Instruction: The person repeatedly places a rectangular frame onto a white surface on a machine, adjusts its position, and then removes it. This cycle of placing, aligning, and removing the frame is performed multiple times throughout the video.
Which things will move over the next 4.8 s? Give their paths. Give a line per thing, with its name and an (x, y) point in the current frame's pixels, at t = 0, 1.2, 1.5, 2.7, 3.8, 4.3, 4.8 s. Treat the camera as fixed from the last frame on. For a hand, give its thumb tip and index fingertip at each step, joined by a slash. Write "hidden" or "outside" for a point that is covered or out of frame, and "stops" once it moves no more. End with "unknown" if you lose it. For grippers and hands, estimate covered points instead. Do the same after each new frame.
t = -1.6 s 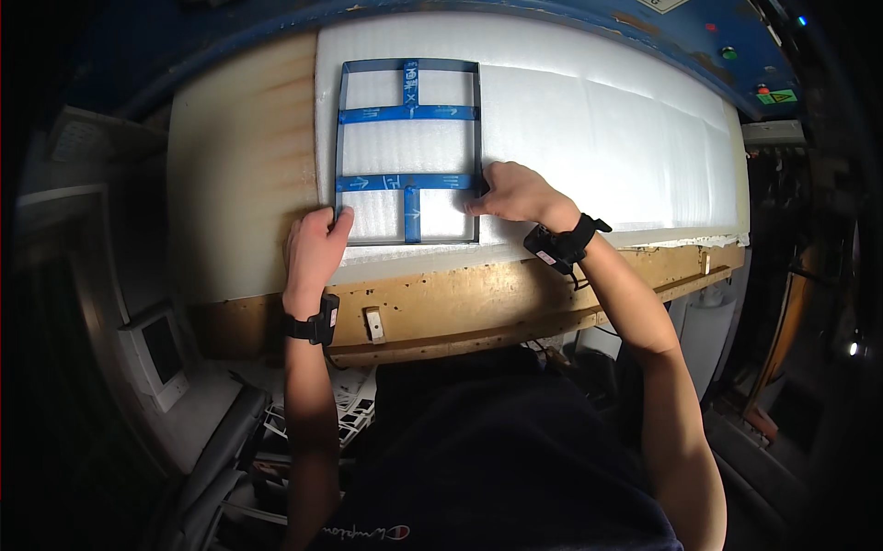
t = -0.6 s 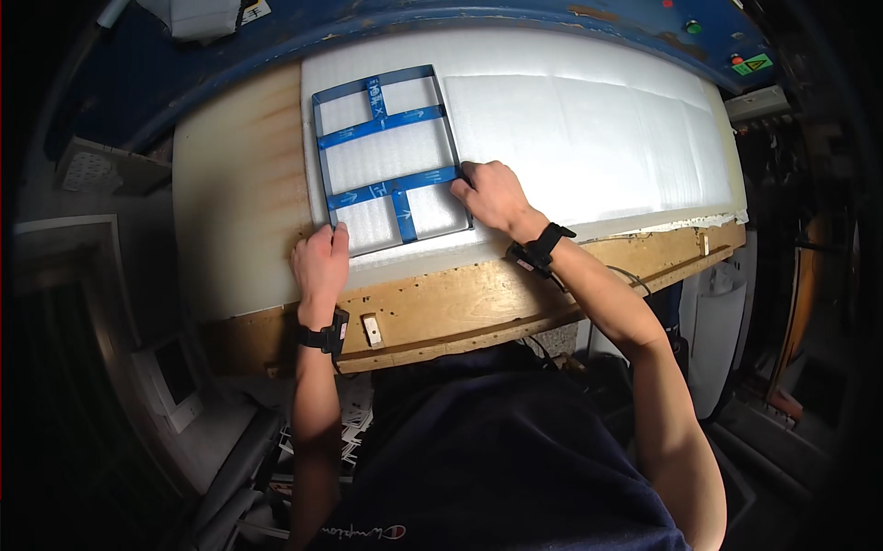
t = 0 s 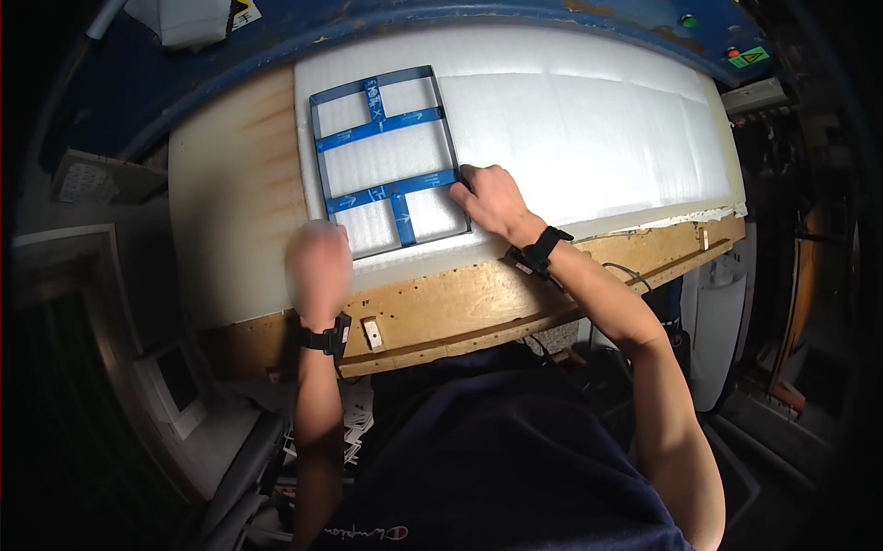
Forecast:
blue rectangular cutting die frame: (388, 160) (384, 163) (389, 159) (396, 156) (383, 155) (383, 179) hidden
wooden sliding press table with cutting board: (462, 298) (462, 298) (462, 298) (462, 298) (484, 277) (497, 256) (493, 233)
white foam sheet: (528, 136) (528, 136) (528, 136) (528, 136) (564, 139) (588, 168) (564, 184)
left hand: (340, 226)/(333, 248) (334, 230)/(326, 250) (343, 229)/(325, 251) (304, 267)/(303, 288) (365, 359)/(344, 346) (357, 347)/(338, 337) (358, 331)/(325, 317)
right hand: (455, 185)/(467, 190) (445, 191)/(460, 194) (453, 185)/(468, 189) (493, 209)/(498, 204) (580, 319)/(606, 274) (579, 302)/(602, 266) (575, 285)/(597, 249)

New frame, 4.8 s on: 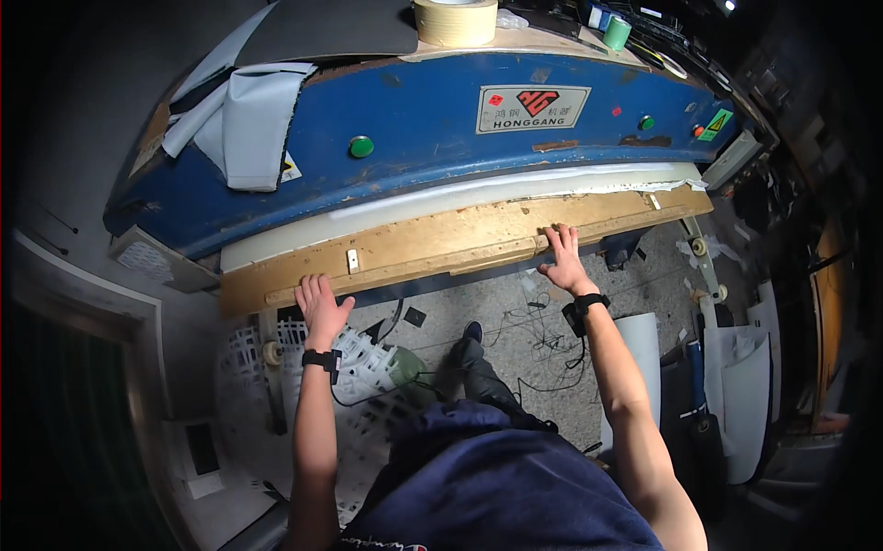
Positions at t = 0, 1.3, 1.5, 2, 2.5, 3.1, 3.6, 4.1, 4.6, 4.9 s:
blue rectangular cutting die frame: hidden hidden hidden (385, 216) (395, 260) (398, 258) (409, 255) (407, 260) (403, 271) (389, 292)
wooden sliding press table with cutting board: (462, 231) (469, 240) (468, 233) (475, 285) (498, 361) (479, 361) stops
white foam sheet: (510, 190) (503, 193) (502, 193) (533, 198) (539, 235) (510, 235) stops
left hand: (349, 299)/(326, 275) (409, 283)/(395, 275) (406, 272)/(394, 270) (425, 334)/(411, 327) (452, 416)/(439, 404) (360, 339)/(352, 321) (370, 331)/(360, 313) (369, 334)/(362, 317) (367, 336)/(360, 319) (346, 344)/(341, 329)
right hand: (541, 268)/(547, 227) (554, 254)/(552, 234) (551, 249)/(551, 232) (573, 302)/(573, 283) (604, 375)/(596, 352) (415, 236)/(408, 222) (408, 231)/(399, 215) (410, 238)/(405, 230) (410, 251)/(403, 241) (400, 259)/(399, 256)

